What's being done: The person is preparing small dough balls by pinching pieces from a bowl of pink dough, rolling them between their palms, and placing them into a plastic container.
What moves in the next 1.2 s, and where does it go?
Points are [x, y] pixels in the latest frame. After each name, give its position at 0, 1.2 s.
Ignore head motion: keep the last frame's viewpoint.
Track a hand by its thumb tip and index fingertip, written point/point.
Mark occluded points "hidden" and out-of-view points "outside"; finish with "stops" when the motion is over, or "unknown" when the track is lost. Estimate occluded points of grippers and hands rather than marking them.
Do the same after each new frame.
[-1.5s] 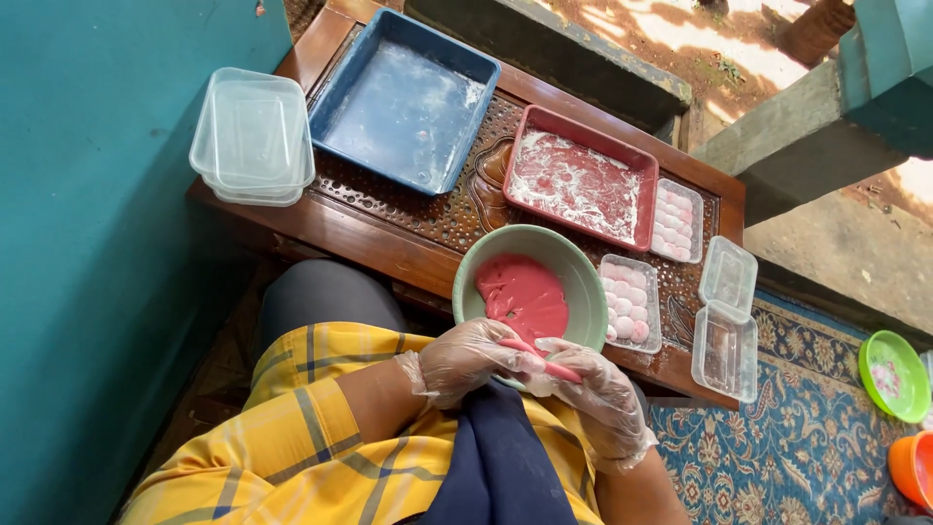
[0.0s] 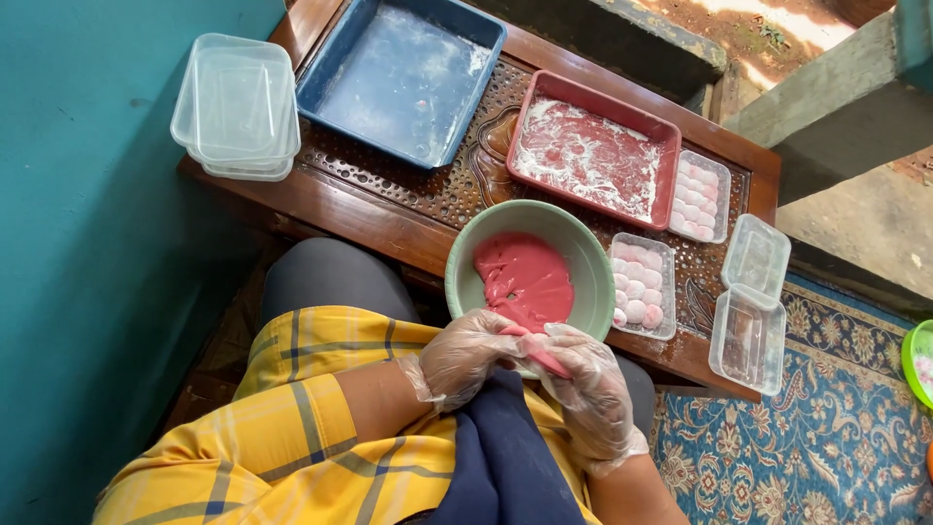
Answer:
small pink dough ball: [536, 351] [634, 309]
left hand: [537, 344]/[527, 356] [498, 260]/[560, 307]
right hand: [539, 366]/[535, 350] [629, 319]/[633, 305]

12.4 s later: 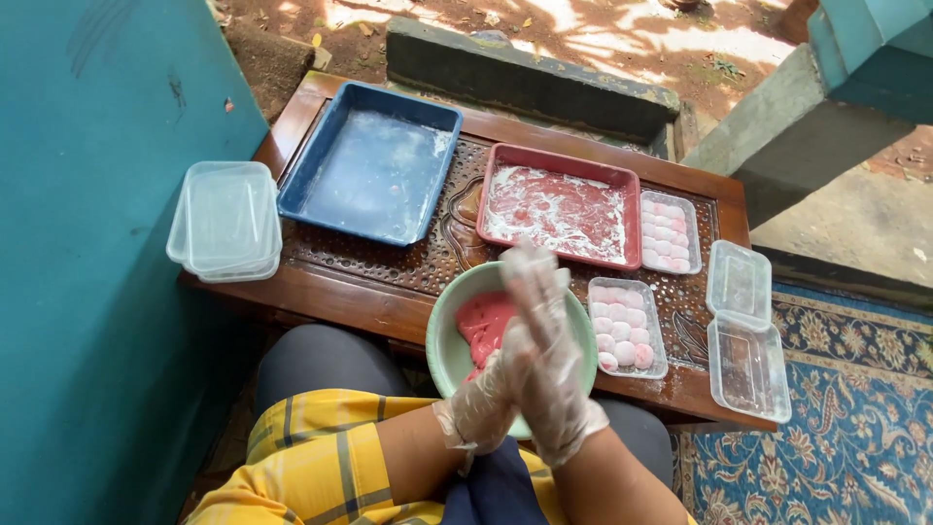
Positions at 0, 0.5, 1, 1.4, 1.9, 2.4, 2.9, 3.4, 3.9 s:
small pink dough ball: hidden [531, 362] [511, 317] [546, 268] [537, 216] [531, 226] [508, 215] [514, 189] [528, 195]
left hand: [493, 345]/[531, 309] [518, 317]/[565, 305] [496, 303]/[518, 276] [484, 239]/[502, 227] [494, 227]/[498, 223] [485, 236]/[497, 223] [487, 260]/[498, 232] stops
right hand: [533, 334]/[528, 272] [542, 307]/[535, 256] [515, 301]/[527, 260] [545, 260]/[536, 260] [545, 209]/[543, 204] [535, 231]/[523, 230] [515, 243]/[502, 231] [511, 201]/[510, 178] [523, 208]/[526, 200]

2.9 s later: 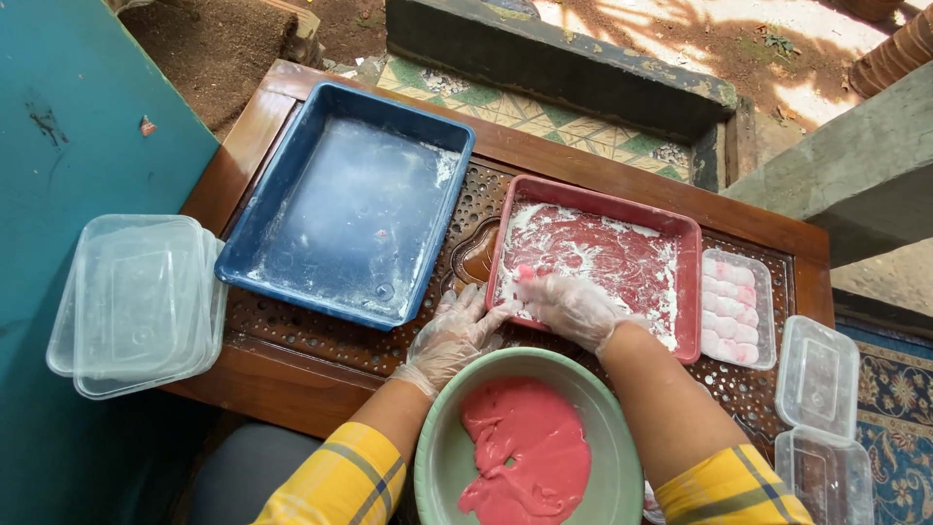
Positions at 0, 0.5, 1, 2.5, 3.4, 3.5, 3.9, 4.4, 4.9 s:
small pink dough ball: [526, 274] [530, 234] [544, 235] hidden [524, 265] [553, 259] stops
right hand: [534, 314]/[517, 295] [532, 262]/[532, 227] [547, 268]/[550, 253] [533, 267]/[532, 266] [554, 264]/[552, 242] [562, 257]/[554, 236] [524, 311]/[509, 293] [528, 282]/[526, 248] [542, 291]/[536, 274]

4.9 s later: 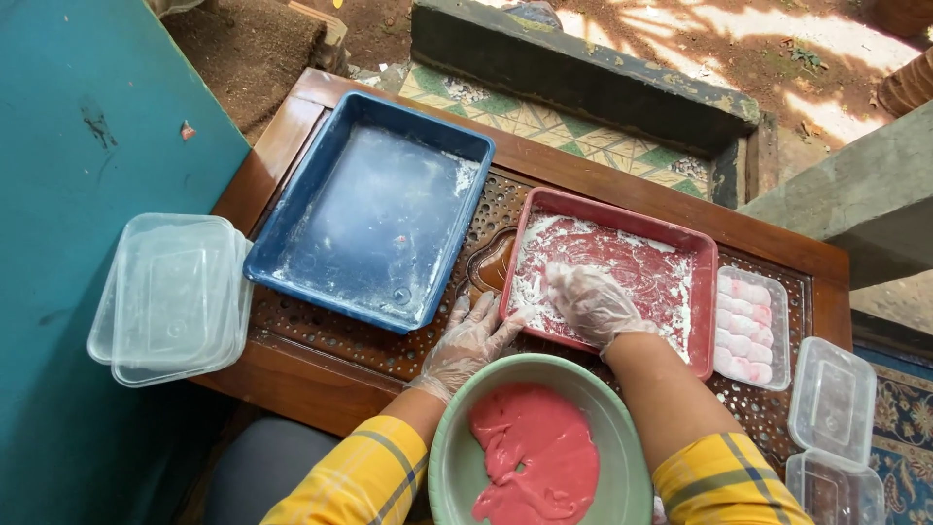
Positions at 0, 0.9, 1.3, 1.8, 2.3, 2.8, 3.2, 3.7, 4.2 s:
small pink dough ball: [576, 271] [576, 271] [576, 271] [576, 271] [576, 271] [615, 276] [726, 358] outside outside
left hand: [512, 364]/[525, 316] [510, 357]/[529, 314] [511, 359]/[529, 315] [509, 358]/[528, 316] [514, 359]/[527, 314] [511, 358]/[528, 316] [515, 351]/[526, 311] [500, 393]/[503, 371] outside/[746, 462]
right hand: [556, 299]/[551, 282] [587, 317]/[596, 284] [589, 323]/[595, 283] [589, 317]/[600, 278] [631, 273]/[629, 265] [589, 298]/[601, 286] [660, 320]/[655, 314] outside outside

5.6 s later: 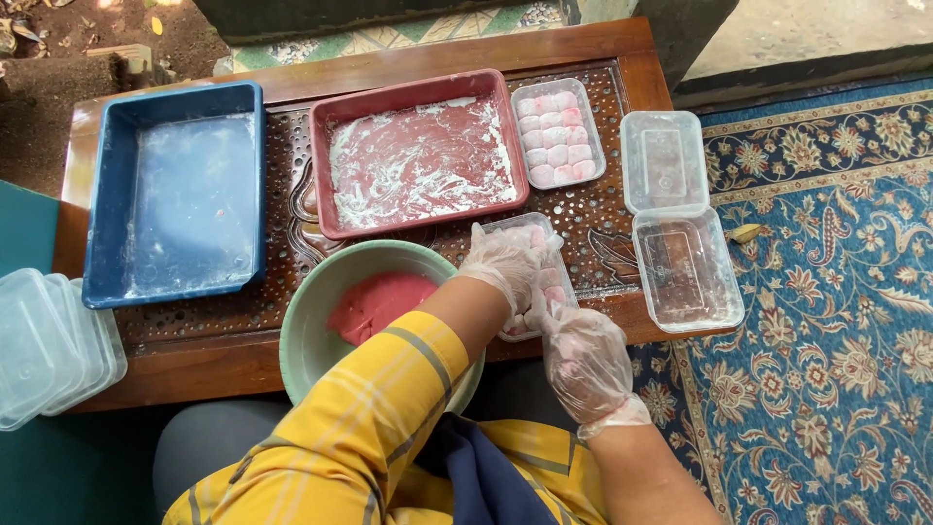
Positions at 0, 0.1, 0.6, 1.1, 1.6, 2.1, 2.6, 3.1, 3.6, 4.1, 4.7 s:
piece of pink dough: hidden hidden hidden hidden hidden hidden hidden [378, 329] [367, 339] [354, 351] [366, 356]
left hand: [544, 283]/[553, 243] [537, 280]/[545, 245] [460, 330]/[477, 297] [349, 402]/[373, 371] [286, 373]/[244, 311] [305, 354]/[299, 313] [304, 371]/[291, 330] [300, 384]/[285, 333] [281, 396]/[266, 340] [276, 392]/[246, 329] [370, 391]/[377, 360]
right hand: [547, 334]/[542, 314] [544, 333]/[540, 323] [550, 312]/[558, 307] [557, 291]/[563, 298] [503, 313]/[497, 299] [369, 408]/[346, 350] [359, 371]/[360, 366] [386, 333]/[381, 315] [352, 356]/[356, 358] [354, 365]/[342, 351] [368, 360]/[362, 339]

